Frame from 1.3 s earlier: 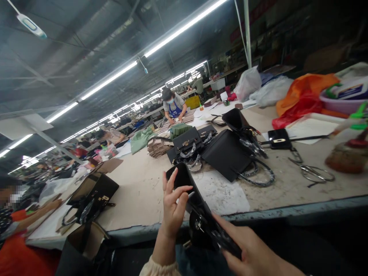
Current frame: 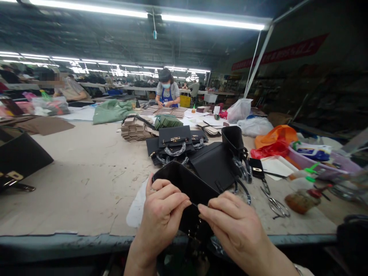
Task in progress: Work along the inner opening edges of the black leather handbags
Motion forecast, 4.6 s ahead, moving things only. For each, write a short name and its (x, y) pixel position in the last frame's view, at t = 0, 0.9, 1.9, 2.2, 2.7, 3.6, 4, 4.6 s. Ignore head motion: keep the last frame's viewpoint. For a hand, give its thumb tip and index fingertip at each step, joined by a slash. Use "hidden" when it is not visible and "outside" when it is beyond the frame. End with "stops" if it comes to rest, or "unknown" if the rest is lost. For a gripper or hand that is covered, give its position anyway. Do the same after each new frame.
black leather handbag: (191, 207) (185, 207) (189, 208) (199, 210) (205, 212) (202, 213) (204, 217) (195, 217)
left hand: (186, 199)/(191, 203) (177, 198)/(186, 199) (181, 201)/(187, 202) (185, 203)/(189, 204) (189, 204)/(196, 204) (194, 205)/(196, 217) (183, 201)/(190, 215) (180, 200)/(189, 217)
right hand: (209, 214)/(197, 209) (194, 200)/(187, 199) (204, 205)/(196, 205) (221, 208)/(214, 192) (223, 224)/(217, 221) (215, 256)/(214, 241) (217, 216)/(210, 221) (197, 217)/(195, 232)

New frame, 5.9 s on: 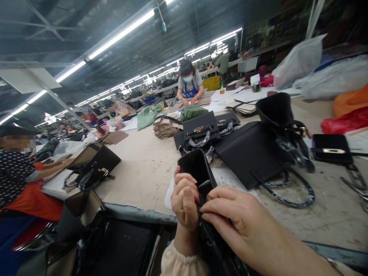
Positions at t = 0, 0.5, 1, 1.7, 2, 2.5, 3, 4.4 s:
black leather handbag: (207, 207) (206, 206) (206, 207) (207, 207) (205, 207) (207, 206) (218, 200) (238, 211)
left hand: (185, 189)/(198, 207) (190, 189)/(202, 206) (187, 189)/(200, 206) (187, 189)/(201, 206) (189, 189)/(203, 204) (190, 189)/(201, 206) (231, 228)/(194, 176) (206, 208)/(203, 214)
right hand: (210, 212)/(202, 222) (209, 218)/(208, 227) (206, 221)/(205, 226) (210, 217)/(202, 222) (208, 215)/(204, 221) (220, 211)/(212, 215) (225, 198)/(218, 172) (275, 236)/(263, 230)

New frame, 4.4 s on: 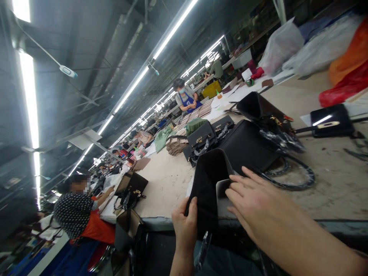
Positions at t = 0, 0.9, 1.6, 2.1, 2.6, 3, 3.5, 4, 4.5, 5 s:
left hand: (196, 198)/(199, 204) (197, 205)/(197, 193) (194, 204)/(197, 197) (197, 205)/(200, 195) (203, 206)/(205, 195) (203, 207)/(205, 199) (202, 206)/(203, 195) (203, 209)/(204, 202) (202, 207)/(206, 202) (204, 206)/(208, 200)
right hand: (231, 204)/(225, 202) (220, 222)/(195, 195) (202, 215)/(187, 200) (197, 196)/(196, 199) (200, 193)/(201, 198) (201, 197)/(203, 200) (200, 204)/(201, 201) (202, 200)/(201, 201) (200, 196)/(201, 199) (203, 199)/(204, 200)

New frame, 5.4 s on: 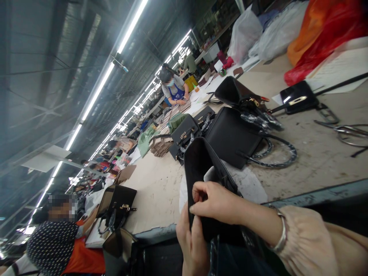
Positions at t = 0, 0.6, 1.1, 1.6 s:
left hand: (198, 217)/(195, 202) (192, 211)/(196, 200) (199, 210)/(200, 200) (201, 209)/(199, 195)
right hand: (196, 209)/(196, 204) (196, 207)/(194, 205) (188, 200)/(199, 205) (198, 193)/(202, 203)

